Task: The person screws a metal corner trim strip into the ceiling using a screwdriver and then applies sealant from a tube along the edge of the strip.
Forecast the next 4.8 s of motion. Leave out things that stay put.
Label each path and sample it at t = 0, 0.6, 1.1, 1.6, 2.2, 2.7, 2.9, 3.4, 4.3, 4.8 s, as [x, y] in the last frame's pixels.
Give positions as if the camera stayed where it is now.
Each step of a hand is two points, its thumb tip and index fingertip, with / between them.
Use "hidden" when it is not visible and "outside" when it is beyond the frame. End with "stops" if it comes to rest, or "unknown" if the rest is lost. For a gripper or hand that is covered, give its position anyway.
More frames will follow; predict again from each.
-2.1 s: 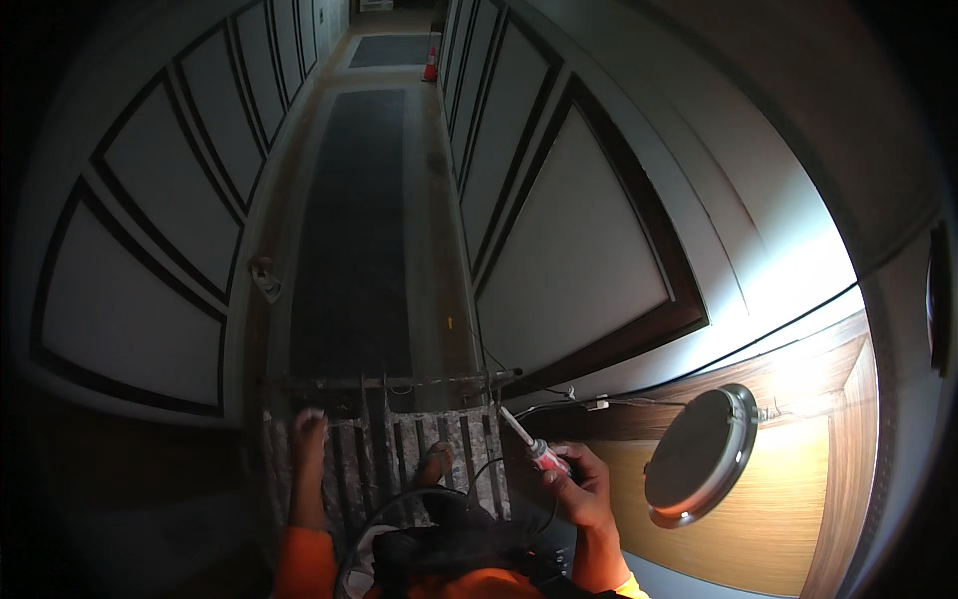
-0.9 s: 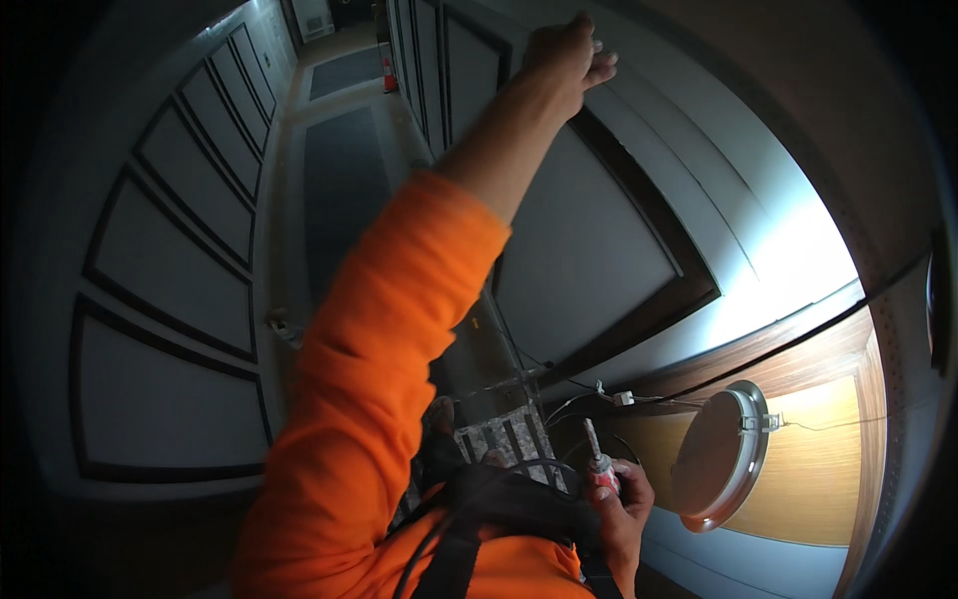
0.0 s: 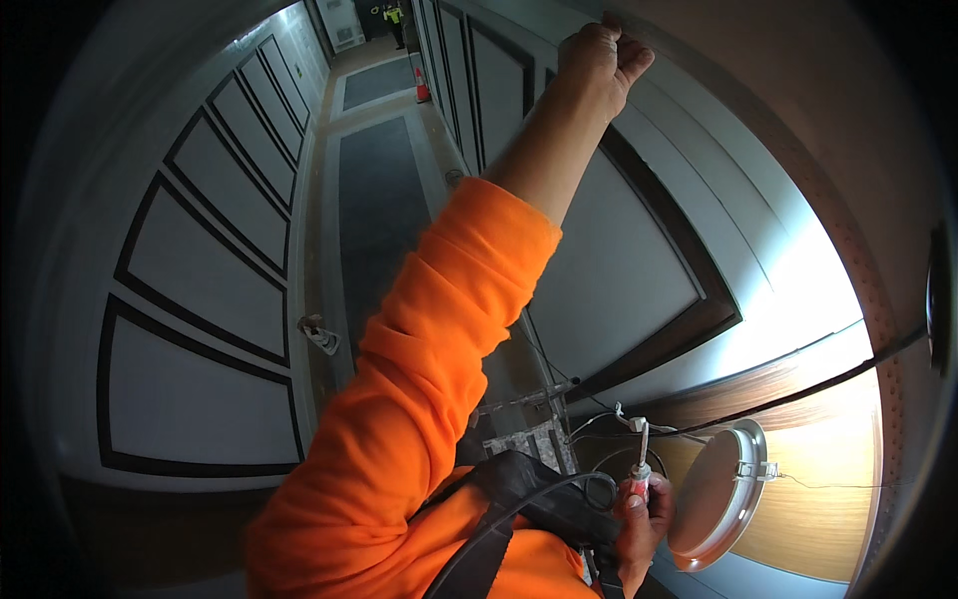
screwdriver with stars-and-stripes handle: [639, 476] [631, 466] [618, 431] [606, 402] [588, 386] [580, 371] [582, 366] [571, 366] [563, 380] [569, 396]
left hand: [605, 22]/[614, 23] [558, 14]/[571, 26] outside outside outside outside/[536, 2] [531, 1]/[533, 2] [568, 16]/[575, 22] [558, 27]/[574, 38] [585, 27]/[596, 37]
right hand: [633, 497]/[642, 480] [623, 484]/[634, 470] [610, 439]/[609, 439] [594, 413]/[601, 409] [576, 397]/[584, 393] [567, 382]/[571, 379] [570, 378]/[574, 377] [558, 377]/[569, 373] [545, 389]/[566, 391] [552, 405]/[568, 408]

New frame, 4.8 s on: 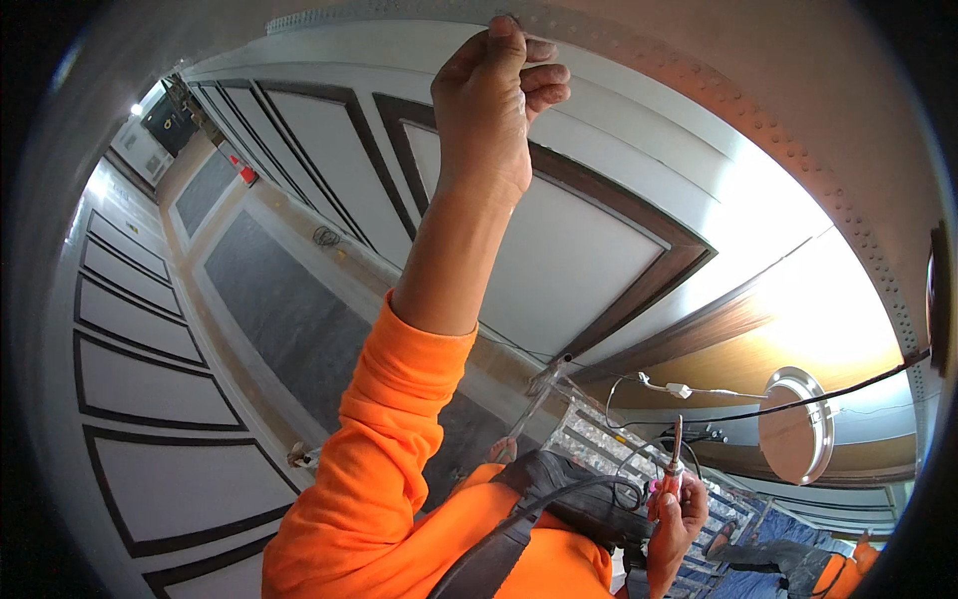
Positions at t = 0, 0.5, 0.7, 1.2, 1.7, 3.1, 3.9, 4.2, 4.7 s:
screwdriver with stars-and-stripes handle: [674, 473] [704, 439] [777, 390] [816, 372] [813, 368] [909, 430] [890, 422] [894, 425] [886, 402]
left hand: [526, 27]/[534, 37] [498, 30]/[511, 34] [487, 24]/[505, 31] [494, 24]/[515, 38] [836, 220]/[812, 221] [866, 256]/[848, 264] [852, 241]/[826, 255] [663, 65]/[667, 95] [673, 58]/[679, 97]
right hand: [670, 494]/[676, 479] [693, 469]/[709, 446] [756, 430]/[780, 403] [789, 417]/[811, 399] [791, 408]/[813, 394] unknown

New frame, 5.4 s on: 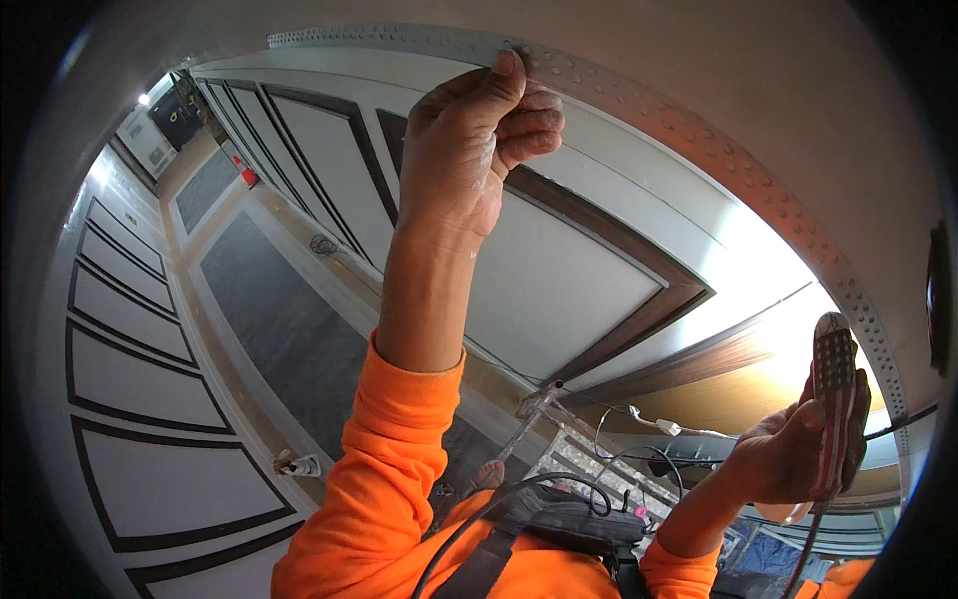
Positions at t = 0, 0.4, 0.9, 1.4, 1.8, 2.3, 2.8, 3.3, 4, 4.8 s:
screwdriver with stars-and-stripes handle: [831, 449] [817, 414] [817, 451] [841, 459] [830, 441] [731, 424] [786, 409] [800, 464] [837, 456] [808, 441]
left hand: [523, 63]/[524, 89] [496, 64]/[505, 80] [392, 67]/[396, 62] [395, 48]/[414, 60] [801, 259]/[780, 268] [800, 262]/[781, 271] [794, 257]/[775, 268] [789, 252]/[776, 251] [861, 338]/[844, 346] [856, 329]/[838, 338]
right hand: [823, 395]/[845, 392] [791, 365]/[817, 363] [810, 405]/[848, 418] [834, 390]/[871, 436] [825, 361]/[858, 397] [723, 420]/[733, 420] [779, 404]/[780, 411] [799, 417]/[828, 428] [835, 405]/[871, 418] [793, 427]/[815, 427]

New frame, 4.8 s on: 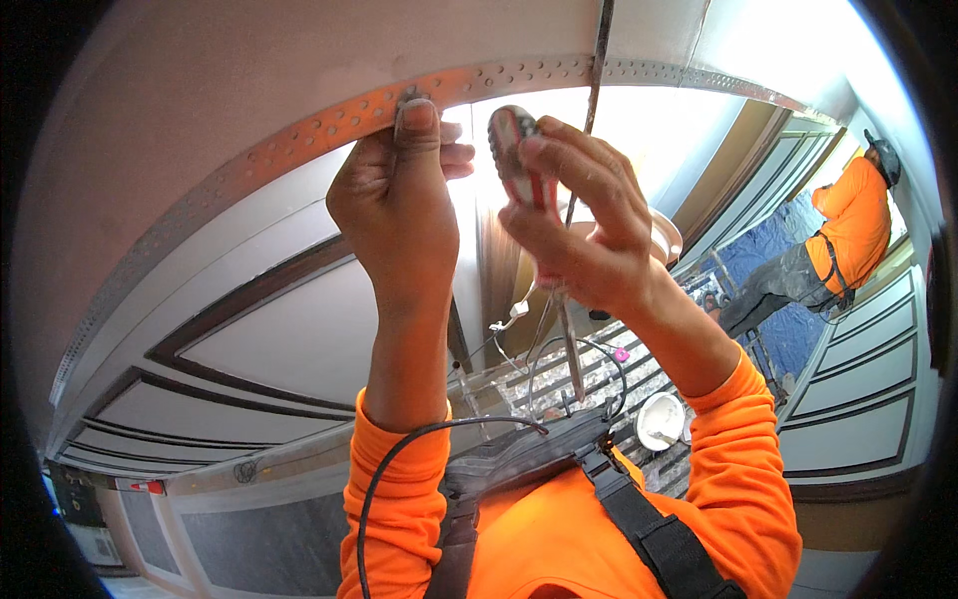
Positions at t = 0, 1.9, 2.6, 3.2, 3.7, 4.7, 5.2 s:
screwdriver with stars-and-stripes handle: [542, 232] [694, 186] [700, 132] [739, 141] [721, 175] [710, 159] hidden
left hand: [422, 104]/[443, 129] [532, 48]/[538, 69] [527, 51]/[537, 67] [540, 98]/[550, 108] [575, 88]/[570, 104] [561, 85]/[561, 103] [247, 185]/[285, 187]
right hand: [514, 242]/[518, 220] [672, 180]/[685, 187] [668, 126]/[684, 121] [688, 121]/[727, 95] [703, 162]/[728, 140] [677, 144]/[716, 122] unknown

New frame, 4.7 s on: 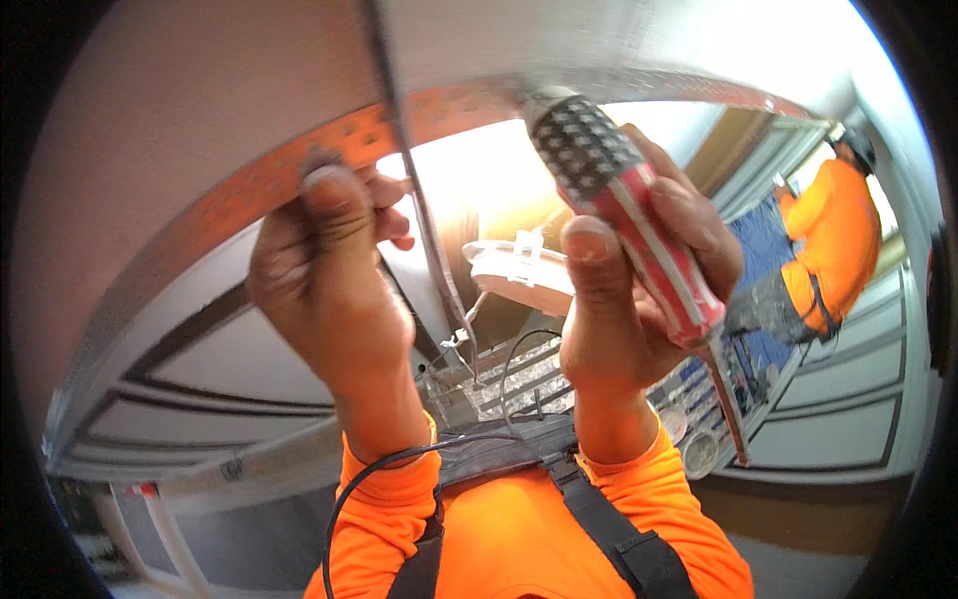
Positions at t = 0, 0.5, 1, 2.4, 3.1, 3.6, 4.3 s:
screwdriver with stars-and-stripes handle: [659, 270] hidden hidden [251, 316] [200, 343] [296, 440] [724, 418]
left hand: [336, 166]/[368, 180] [84, 359]/[114, 342] [65, 390]/[67, 384] unknown

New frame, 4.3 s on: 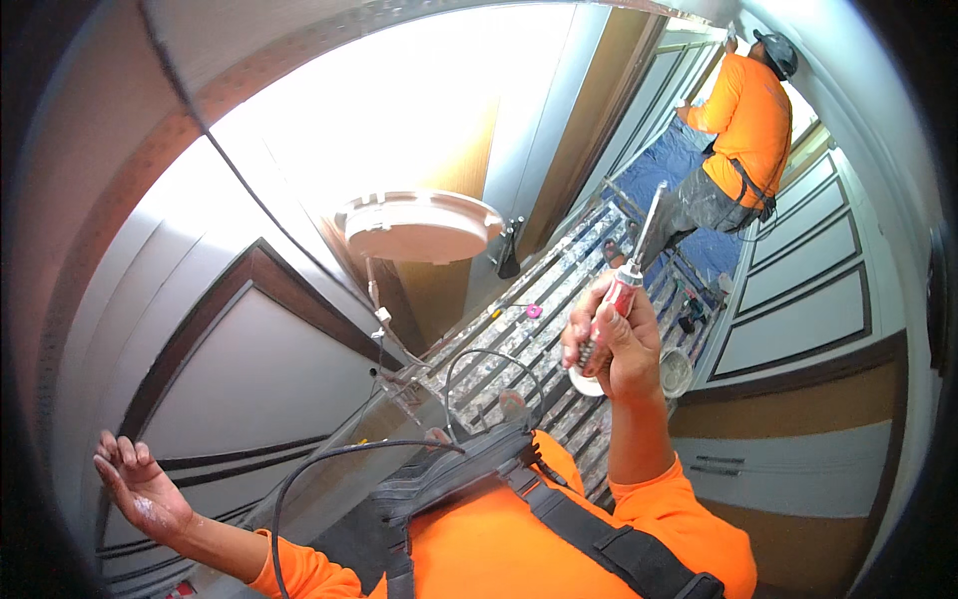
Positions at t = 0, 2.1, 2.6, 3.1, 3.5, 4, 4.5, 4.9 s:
screwdriver with stars-and-stripes handle: [621, 288] hidden [700, 86] [702, 30] [698, 21] [695, 3] [694, 13] [691, 15]
right hand: [602, 312]/[602, 295] [660, 130]/[645, 120] [707, 112]/[716, 90] [720, 53]/[727, 36] [721, 45]/[721, 26] [726, 26]/[715, 11] [718, 30]/[716, 23] [715, 36]/[705, 17]

